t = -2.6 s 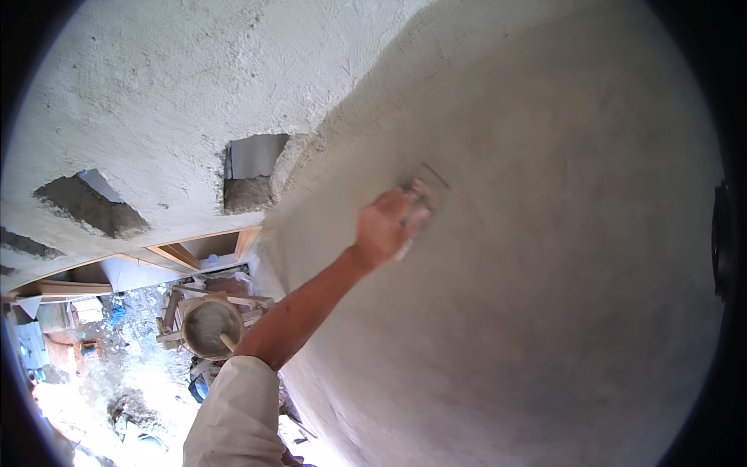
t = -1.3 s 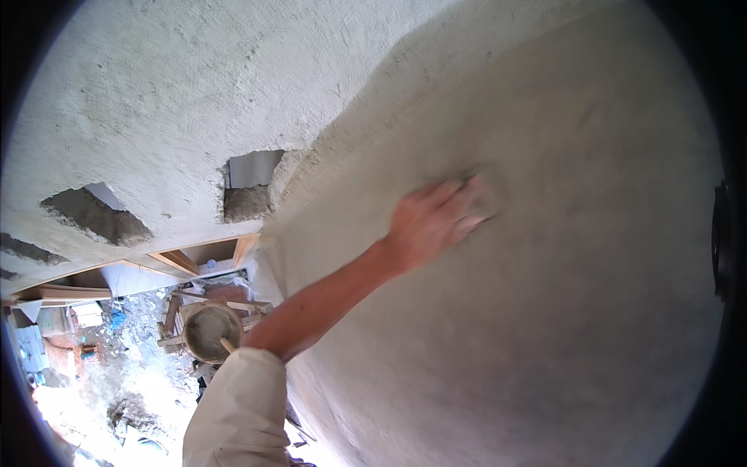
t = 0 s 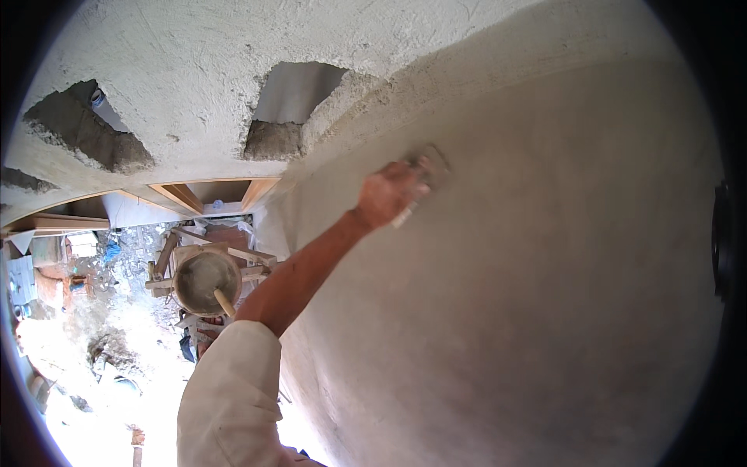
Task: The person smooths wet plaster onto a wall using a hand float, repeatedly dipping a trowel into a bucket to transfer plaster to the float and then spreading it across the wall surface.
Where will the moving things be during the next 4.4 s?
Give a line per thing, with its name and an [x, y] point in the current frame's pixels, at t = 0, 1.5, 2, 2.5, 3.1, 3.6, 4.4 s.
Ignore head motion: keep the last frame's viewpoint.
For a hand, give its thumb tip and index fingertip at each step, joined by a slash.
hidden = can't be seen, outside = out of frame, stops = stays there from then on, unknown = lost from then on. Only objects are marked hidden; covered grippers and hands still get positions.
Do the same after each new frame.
rectangular hand float: [423, 181] [443, 165] [461, 142] [473, 171] [369, 170] [416, 173] [371, 177]
left hand: [428, 191]/[427, 161] [450, 175]/[450, 145] [463, 155]/[464, 125] [479, 192]/[488, 158] [374, 176]/[372, 155] [418, 165]/[412, 145] [371, 161]/[364, 162]

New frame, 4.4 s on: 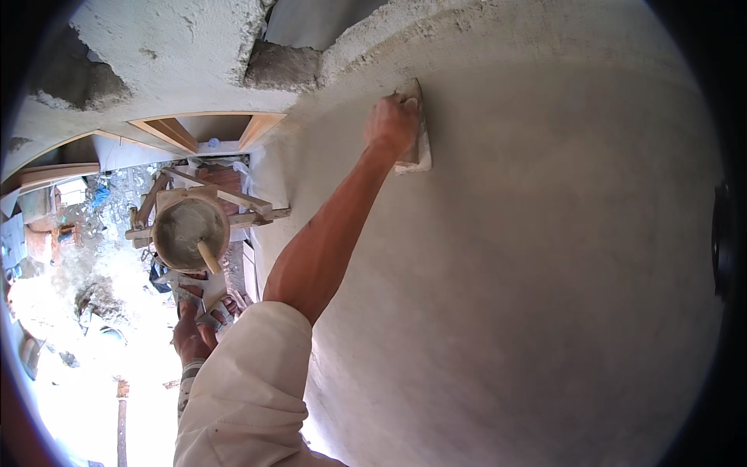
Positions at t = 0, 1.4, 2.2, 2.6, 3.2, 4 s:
rectangular hand float: [413, 128] [519, 175] [556, 176] [566, 177] [586, 208] [433, 130]
left hand: [418, 109]/[406, 109] [527, 145]/[509, 137] [558, 140]/[537, 137] [574, 143]/[552, 135] [600, 188]/[588, 163] [446, 123]/[439, 102]

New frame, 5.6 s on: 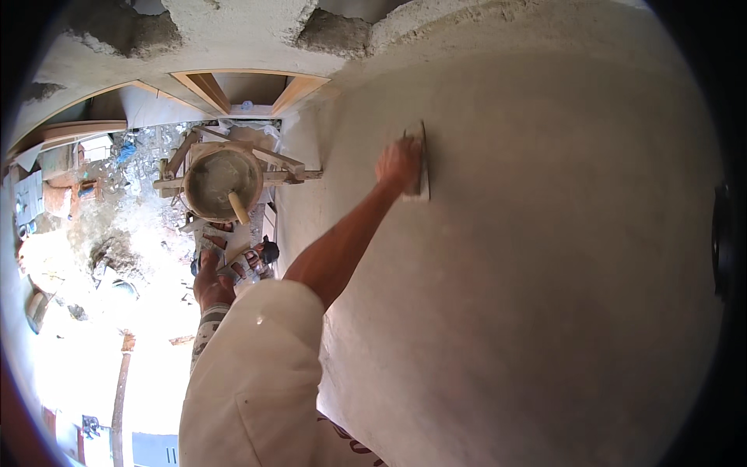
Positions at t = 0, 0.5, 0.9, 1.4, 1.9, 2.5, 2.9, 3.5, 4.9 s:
rectangular hand float: [417, 162] [470, 228] [408, 178] [405, 201] [398, 193] [441, 177] [357, 196] [355, 241] [206, 234]
left hand: [435, 141]/[428, 140] [476, 223]/[468, 206] [414, 160]/[408, 156] [408, 185]/[401, 178] [402, 177]/[398, 174] [442, 165]/[438, 152] [364, 178]/[361, 181] [358, 252]/[348, 225] [189, 209]/[202, 216]

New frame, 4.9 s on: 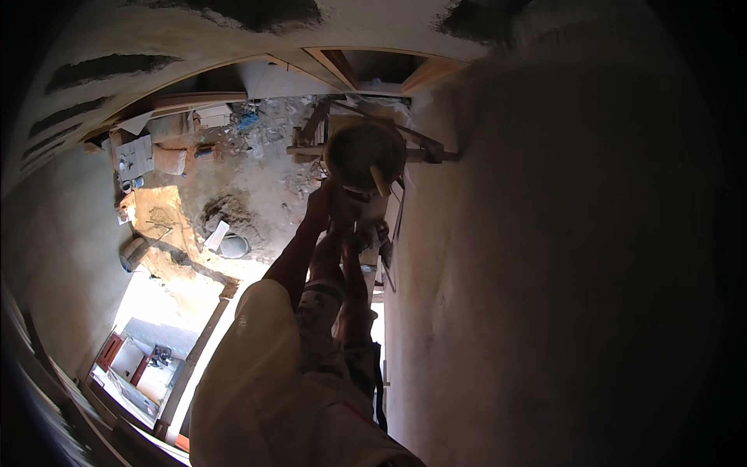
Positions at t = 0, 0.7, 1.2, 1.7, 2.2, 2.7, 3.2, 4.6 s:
rectangular hand float: [342, 205] [314, 168] [342, 185] [326, 186] [282, 221] [342, 170] [374, 152] [417, 94]
plaster bucket with wire handle: [365, 156] [365, 156] [365, 156] [350, 162] [308, 186] [352, 155] [379, 144] [375, 142]
steel plastering trowel: hidden hidden hidden hidden [365, 184] [407, 267] [379, 312] hidden
left hand: [326, 180]/[338, 187] [314, 156]/[314, 157] [338, 164]/[346, 170] [326, 196]/[324, 184] [276, 219]/[278, 211] [334, 159]/[341, 160] [372, 137]/[372, 141] [408, 94]/[410, 79]
right hand: outside [404, 253]/[407, 241] [388, 183]/[399, 168] [380, 177]/[381, 167] [390, 192]/[389, 190] [419, 296]/[418, 297] [389, 341]/[385, 343] [334, 296]/[336, 299]

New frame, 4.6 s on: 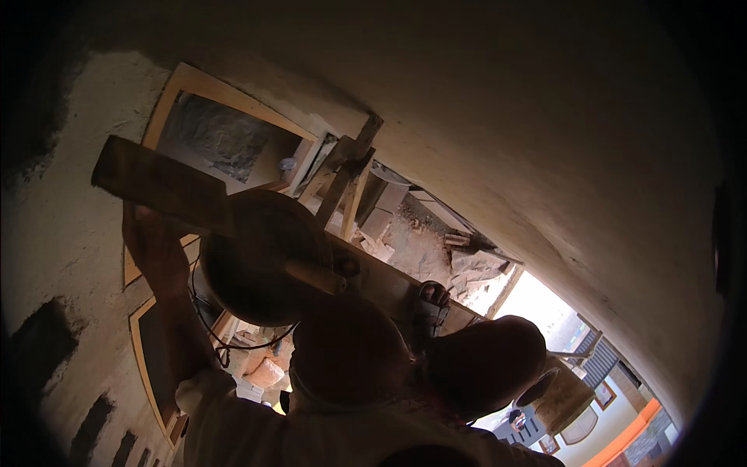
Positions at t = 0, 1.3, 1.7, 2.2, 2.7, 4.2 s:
rectangular hand float: [161, 184] [140, 183] [120, 295] [161, 355] [170, 323] [390, 175]
plaster bucket with wire handle: [266, 257] [266, 257] [266, 257] [266, 257] [262, 261] [500, 354]
left hand: [136, 215]/[135, 190] [124, 192]/[134, 180] [103, 309]/[102, 282] [148, 367]/[143, 350] [156, 329]/[152, 312] [391, 147]/[400, 146]
right hand: [469, 381]/[475, 377] [485, 298]/[486, 299] [492, 249]/[492, 241] [216, 345]/[222, 327] [216, 290]/[230, 300] [542, 397]/[540, 385]

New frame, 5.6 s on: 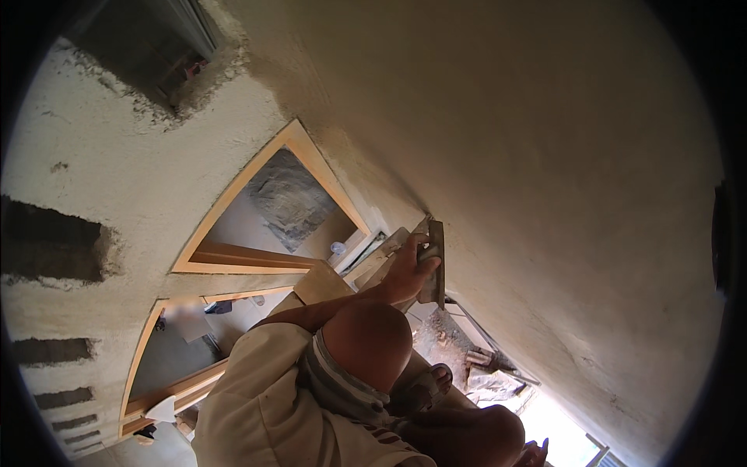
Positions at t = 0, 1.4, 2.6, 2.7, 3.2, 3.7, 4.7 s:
rectangular hand float: [433, 264] [337, 63] [373, 186] [376, 180] [418, 170] [425, 158] [381, 131]
left hand: [435, 262]/[425, 241] [343, 74]/[322, 48] [375, 179]/[364, 170] [368, 171]/[357, 166] [409, 166]/[393, 150] [432, 167]/[416, 139] [374, 132]/[365, 122]

